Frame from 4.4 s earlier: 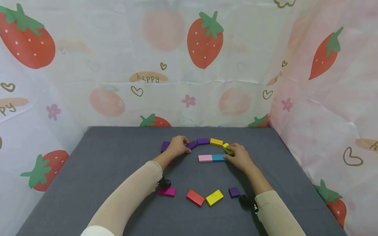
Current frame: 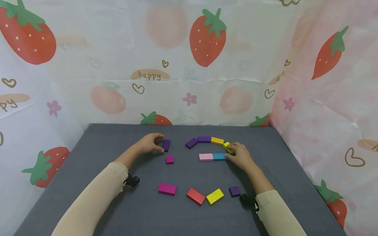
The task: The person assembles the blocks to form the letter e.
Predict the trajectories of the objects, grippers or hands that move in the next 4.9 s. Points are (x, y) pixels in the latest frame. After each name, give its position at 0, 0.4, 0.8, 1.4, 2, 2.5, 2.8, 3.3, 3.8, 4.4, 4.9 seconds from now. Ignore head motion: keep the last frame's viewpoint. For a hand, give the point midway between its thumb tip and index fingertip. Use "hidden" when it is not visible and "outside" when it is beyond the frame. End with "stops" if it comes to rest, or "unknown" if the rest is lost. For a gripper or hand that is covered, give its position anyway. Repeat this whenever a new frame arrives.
purple rectangular block: (166, 145) (166, 145) (166, 145) (166, 146) (169, 143) (178, 147) (182, 151) (186, 153) stops

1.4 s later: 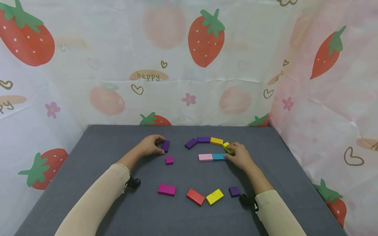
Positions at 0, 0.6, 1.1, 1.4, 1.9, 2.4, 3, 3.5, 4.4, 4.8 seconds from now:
purple rectangular block: (165, 146) (169, 144) (177, 148) (181, 151) (185, 154) stops
left hand: (164, 143) (168, 142) (175, 145) (180, 147) (183, 150) stops

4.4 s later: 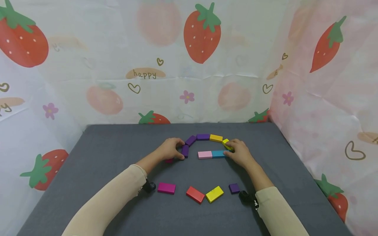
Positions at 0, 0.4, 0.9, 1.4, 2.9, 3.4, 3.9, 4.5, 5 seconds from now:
left hand: (183, 148) (184, 148) (185, 149) (185, 148) (179, 145) (172, 150) (170, 154) stops

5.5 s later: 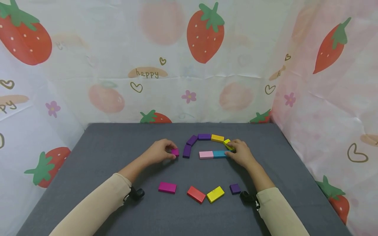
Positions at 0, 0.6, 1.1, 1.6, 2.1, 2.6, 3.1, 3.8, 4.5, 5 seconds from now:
small magenta square block: (175, 153) (189, 151) (193, 153) stops
left hand: (176, 151) (189, 149) (192, 151) (193, 152) (194, 153) (194, 153) (194, 153) (193, 151) (187, 144) (179, 143)

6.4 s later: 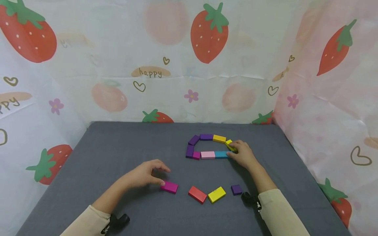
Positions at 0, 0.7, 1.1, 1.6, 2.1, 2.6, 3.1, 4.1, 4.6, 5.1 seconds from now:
long magenta block: (169, 187) (170, 187) (171, 185) (176, 179) (186, 169) (189, 166) stops
left hand: (167, 174) (167, 182) (169, 178) (174, 172) (183, 163) (187, 160) stops

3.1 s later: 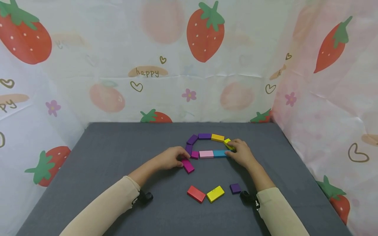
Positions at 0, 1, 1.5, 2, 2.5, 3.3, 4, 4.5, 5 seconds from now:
left hand: (185, 159) (187, 162) (188, 161) (187, 161) (186, 160) (189, 154) (192, 155) stops

